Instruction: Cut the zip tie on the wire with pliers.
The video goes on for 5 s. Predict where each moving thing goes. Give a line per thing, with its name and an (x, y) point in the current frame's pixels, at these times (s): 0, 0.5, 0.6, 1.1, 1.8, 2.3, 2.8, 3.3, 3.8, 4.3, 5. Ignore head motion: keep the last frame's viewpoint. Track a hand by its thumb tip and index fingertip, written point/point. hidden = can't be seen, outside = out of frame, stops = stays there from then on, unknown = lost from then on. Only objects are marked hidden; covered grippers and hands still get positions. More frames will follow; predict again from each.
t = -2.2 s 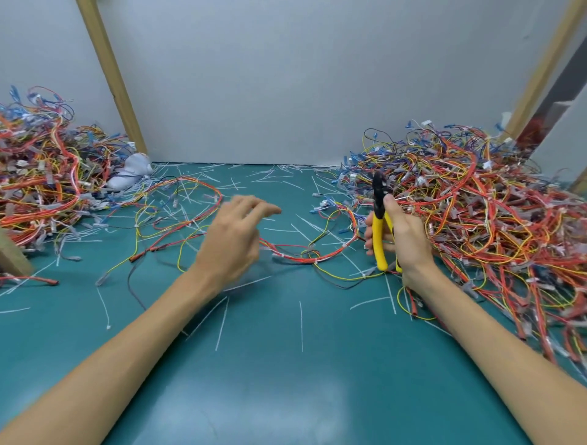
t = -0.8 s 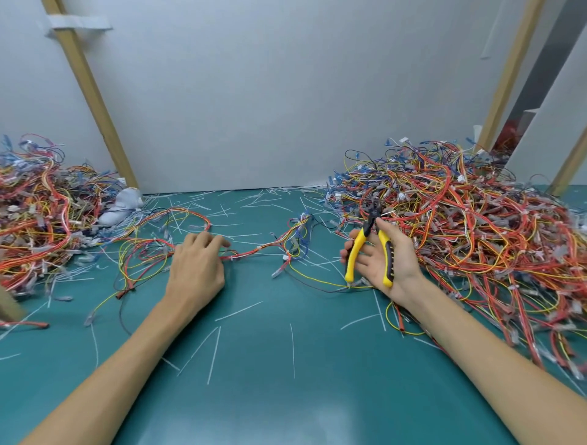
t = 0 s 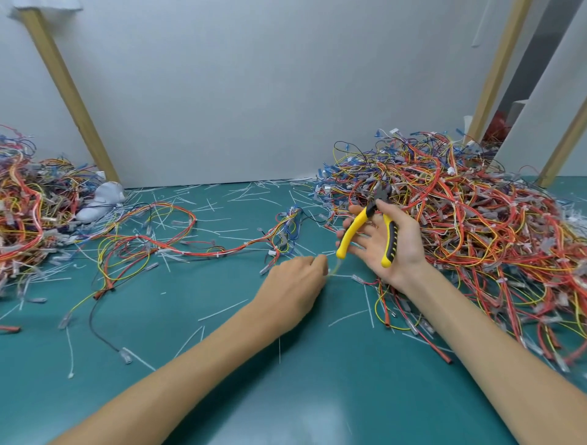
yellow and black cutting pliers: (371, 220) (338, 235) (332, 244) (294, 272) (282, 290) (274, 288) (316, 259) (280, 250) (327, 212) (361, 234) (280, 274)
red and yellow wire harness: (240, 249) (232, 250) (220, 253) (231, 251) (223, 254) (221, 255) (221, 263) (221, 260) (231, 201) (256, 216) (243, 220)
left hand: (322, 272)/(321, 265) (275, 250)/(286, 257) (273, 250)/(278, 260) (233, 276)/(235, 273) (246, 289)/(242, 283) (229, 289)/(231, 287) (182, 326)/(174, 316) (166, 288)/(176, 281) (189, 270)/(184, 273) (195, 288)/(193, 288) (217, 264)/(194, 290)
right hand: (373, 202)/(346, 212) (325, 246)/(334, 247) (323, 256)/(333, 251) (297, 288)/(296, 259) (289, 310)/(299, 288) (292, 302)/(290, 281) (313, 270)/(324, 257) (282, 268)/(280, 257) (301, 192)/(307, 203) (334, 217)/(351, 226) (272, 285)/(265, 248)

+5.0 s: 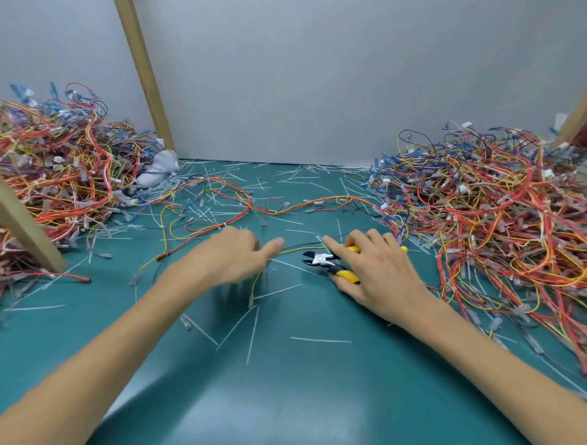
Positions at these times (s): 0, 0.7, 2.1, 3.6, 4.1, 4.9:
yellow and black cutting pliers: (338, 264) (351, 258) (331, 277) (344, 279) stops
red and yellow wire harness: (307, 203) (316, 202) (310, 206) (319, 205) stops
left hand: (277, 245)/(250, 267) (284, 259)/(285, 267) (290, 278)/(292, 290) (300, 278)/(299, 284) (305, 280)/(304, 287) (304, 283)/(300, 287)
right hand: (329, 274)/(325, 236) (351, 270)/(346, 229) (327, 285)/(331, 258) (333, 284)/(352, 285) (336, 293)/(351, 281) (334, 287)/(361, 287)

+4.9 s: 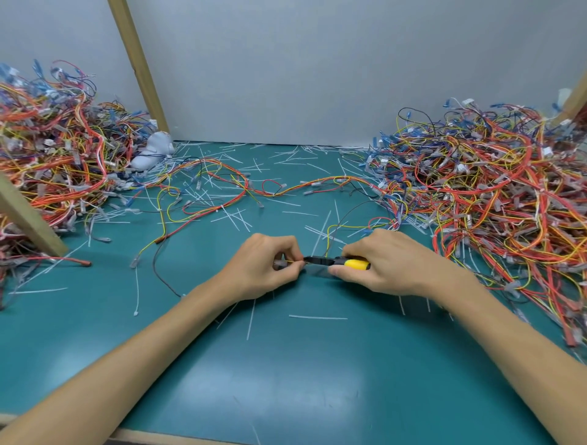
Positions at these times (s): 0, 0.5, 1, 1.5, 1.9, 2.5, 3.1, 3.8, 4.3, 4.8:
left hand: (301, 263)/(297, 267) (300, 261)/(299, 266) (301, 263)/(299, 267) (304, 263)/(302, 267) (302, 261)/(302, 268) (300, 256)/(301, 264) (300, 252)/(300, 255) (298, 251)/(300, 253) (301, 254)/(303, 254) (299, 253)/(301, 260)
right hand: (330, 267)/(357, 267) (331, 273)/(348, 260) (333, 274)/(354, 268) (335, 274)/(356, 270) (332, 275)/(352, 266) (335, 269)/(348, 252) (334, 264)/(345, 244) (340, 266)/(347, 245) (343, 267)/(348, 248) (343, 268)/(339, 241)

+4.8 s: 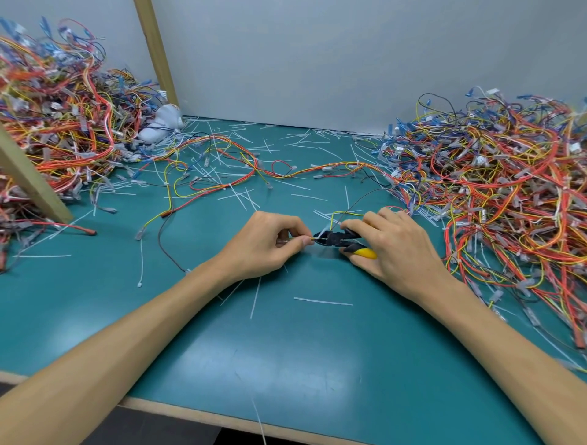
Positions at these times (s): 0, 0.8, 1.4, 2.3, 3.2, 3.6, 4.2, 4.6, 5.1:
yellow and black cutting pliers: (349, 243) (348, 246) (345, 243) (346, 239) (344, 238) (349, 239) (364, 228) (340, 268) (347, 271)
left hand: (308, 237)/(310, 244) (309, 240)/(312, 248) (306, 237)/(313, 244) (303, 230)/(309, 239) (304, 229)/(309, 240) (307, 226)/(314, 237) (304, 228)/(310, 238) (300, 217)/(293, 230) (300, 233)/(287, 239)
right hand: (351, 255)/(350, 228) (351, 258)/(349, 236) (332, 254)/(347, 242) (334, 246)/(346, 229) (334, 245)/(348, 231) (333, 242)/(359, 247) (349, 230)/(372, 234) (320, 278)/(328, 255) (365, 217)/(371, 238)

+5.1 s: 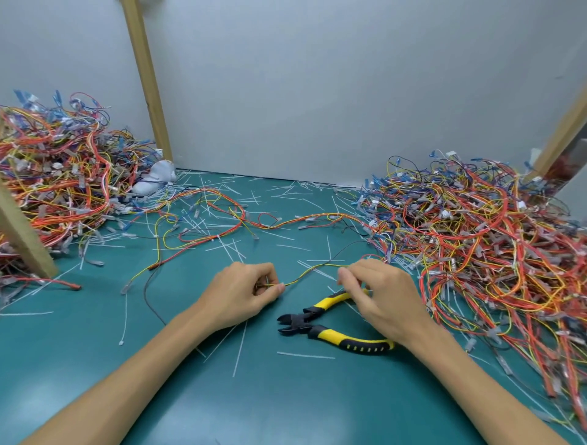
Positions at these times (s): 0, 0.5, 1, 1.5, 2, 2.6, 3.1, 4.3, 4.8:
red and yellow wire harness: (309, 217) (311, 213) (297, 178) (305, 199) (310, 220) (299, 219) (297, 217) (315, 223) (326, 237)
left hand: (284, 284)/(271, 291) (283, 285)/(271, 290) (284, 260)/(280, 254) (307, 209)/(321, 203) (307, 235)/(319, 244) (291, 230)/(304, 232) (289, 230)/(302, 230) (287, 177)/(328, 194) (328, 207)/(347, 211)
right hand: (342, 270)/(350, 289) (370, 257)/(382, 273) (374, 159)/(371, 157) (354, 149)/(349, 154) (357, 174)/(357, 177) (364, 184)/(361, 182) (360, 183)/(362, 183) (378, 179)/(381, 176) (331, 194)/(323, 183)

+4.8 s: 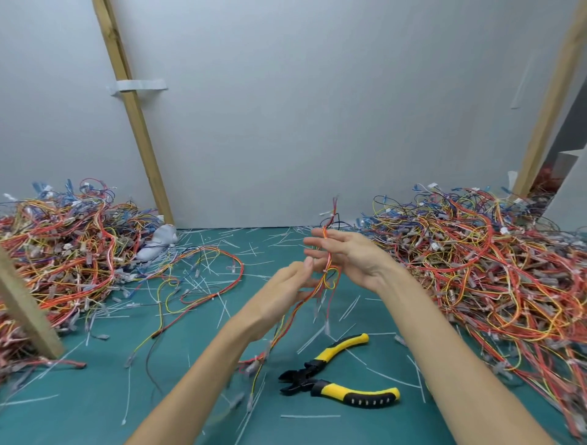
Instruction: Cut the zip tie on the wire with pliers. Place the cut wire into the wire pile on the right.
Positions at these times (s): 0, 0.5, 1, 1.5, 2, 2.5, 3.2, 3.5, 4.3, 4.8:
red and yellow wire harness: (316, 286) (318, 282) (318, 237) (304, 272) (299, 278) (306, 278) (302, 275) (300, 268) (426, 238) hidden
left hand: (312, 259)/(333, 259) (296, 330)/(307, 336) (233, 241)/(269, 240) (225, 261)/(260, 259) (235, 269)/(266, 255) (239, 258)/(278, 261) (244, 286)/(266, 286) (234, 267)/(254, 263) (476, 298)/(459, 260) (382, 286)/(381, 268)
right hand: (317, 244)/(309, 234) (345, 223)/(338, 195) (376, 232)/(368, 210) (345, 248)/(352, 249) (329, 285)/(340, 286) (336, 259)/(333, 258) (373, 266)/(364, 243) (358, 258)/(354, 249) (440, 221)/(438, 207) (396, 229)/(396, 210)

